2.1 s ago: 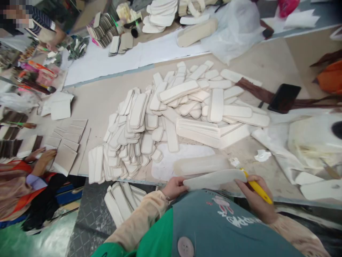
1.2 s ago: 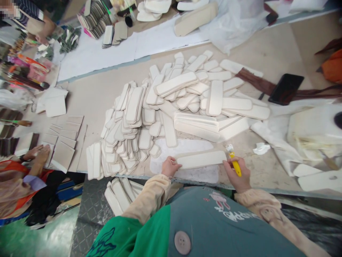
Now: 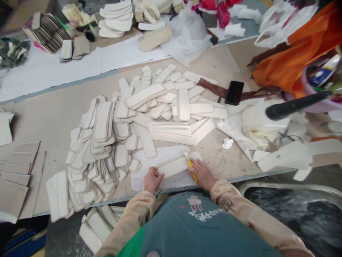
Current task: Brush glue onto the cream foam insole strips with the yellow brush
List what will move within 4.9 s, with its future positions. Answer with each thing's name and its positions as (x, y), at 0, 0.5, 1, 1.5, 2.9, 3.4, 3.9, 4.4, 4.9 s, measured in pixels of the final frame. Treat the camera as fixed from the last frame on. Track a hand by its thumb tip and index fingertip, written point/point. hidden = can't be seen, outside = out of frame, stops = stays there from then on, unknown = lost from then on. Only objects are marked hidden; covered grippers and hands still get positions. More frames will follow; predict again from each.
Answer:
yellow glue brush: (191, 167) (204, 164) (194, 162) (199, 166) (189, 163) (181, 161) (178, 154) (216, 163) (219, 163)
cream foam insole strip: (177, 166) (179, 166) (172, 162) (167, 160) (156, 151) (152, 149) (126, 128) (116, 107) (116, 107)
beige insole strip: hidden hidden hidden (170, 170) (170, 170) (170, 170) (170, 170) (170, 170) (177, 164)
left hand: (162, 174)/(157, 171) (162, 173)/(157, 175) (148, 146)/(144, 147) (131, 140)/(141, 135) (134, 140)/(134, 132) (130, 134)/(134, 130) (116, 124)/(115, 118) (112, 103)/(109, 101) (165, 181)/(159, 163)
right hand: (191, 172)/(189, 170) (199, 170)/(200, 166) (182, 168)/(188, 161) (185, 171)/(193, 164) (175, 166)/(184, 161) (169, 162)/(177, 161) (171, 155)/(174, 154) (207, 161)/(208, 158) (224, 161)/(215, 162)

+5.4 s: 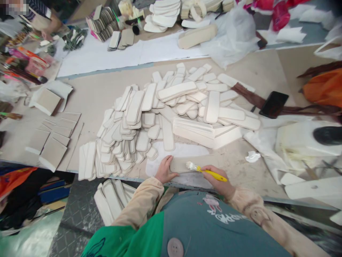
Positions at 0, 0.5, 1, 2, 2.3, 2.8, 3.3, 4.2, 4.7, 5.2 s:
yellow glue brush: (208, 172) (190, 168) (228, 169) (235, 176) (283, 190) (240, 171) (232, 171) (335, 174) (327, 180) (320, 181)
left hand: (179, 175)/(174, 157) (179, 174)/(176, 159) (179, 173)/(177, 160) (179, 173)/(176, 158) (182, 173)/(179, 159) (176, 167)/(167, 156) (177, 172)/(169, 158) (175, 171)/(170, 157) stops
right hand: (205, 173)/(203, 172) (188, 168)/(185, 168) (222, 169)/(220, 166) (227, 174)/(227, 169) (271, 182)/(270, 179) (236, 171)/(234, 166) (227, 171)/(226, 167) (321, 165)/(313, 165) (315, 176)/(309, 171) (313, 180)/(304, 173)

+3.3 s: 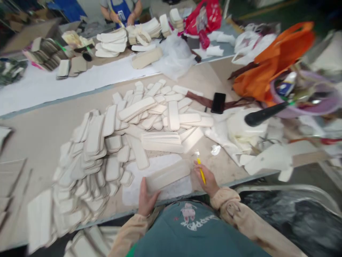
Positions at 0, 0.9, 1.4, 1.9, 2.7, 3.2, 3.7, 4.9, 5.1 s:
yellow glue brush: (201, 171) (265, 148) (263, 154) (260, 156) (257, 185) (172, 183) (159, 185) (187, 174) (192, 172)
left hand: (157, 190)/(145, 177) (155, 189)/(146, 176) (154, 189)/(146, 176) (154, 189)/(147, 177) (154, 193)/(148, 177) (155, 194)/(147, 178) (154, 193)/(148, 179) (162, 185)/(161, 167) (159, 186)/(159, 169)
right hand: (197, 172)/(196, 168) (255, 144)/(253, 145) (255, 153)/(252, 151) (255, 157)/(249, 153) (246, 181)/(241, 175) (170, 182)/(168, 183) (154, 185)/(155, 187) (181, 172)/(181, 172) (187, 170)/(187, 170)

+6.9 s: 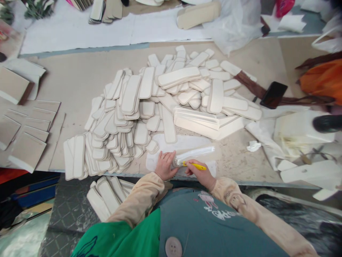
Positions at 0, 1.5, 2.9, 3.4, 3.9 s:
yellow glue brush: (192, 165) (197, 162) (235, 156) (245, 154) (234, 161)
right hand: (189, 164)/(186, 165) (193, 160)/(190, 162) (229, 152)/(225, 152) (239, 150)/(234, 150) (231, 159)/(227, 159)

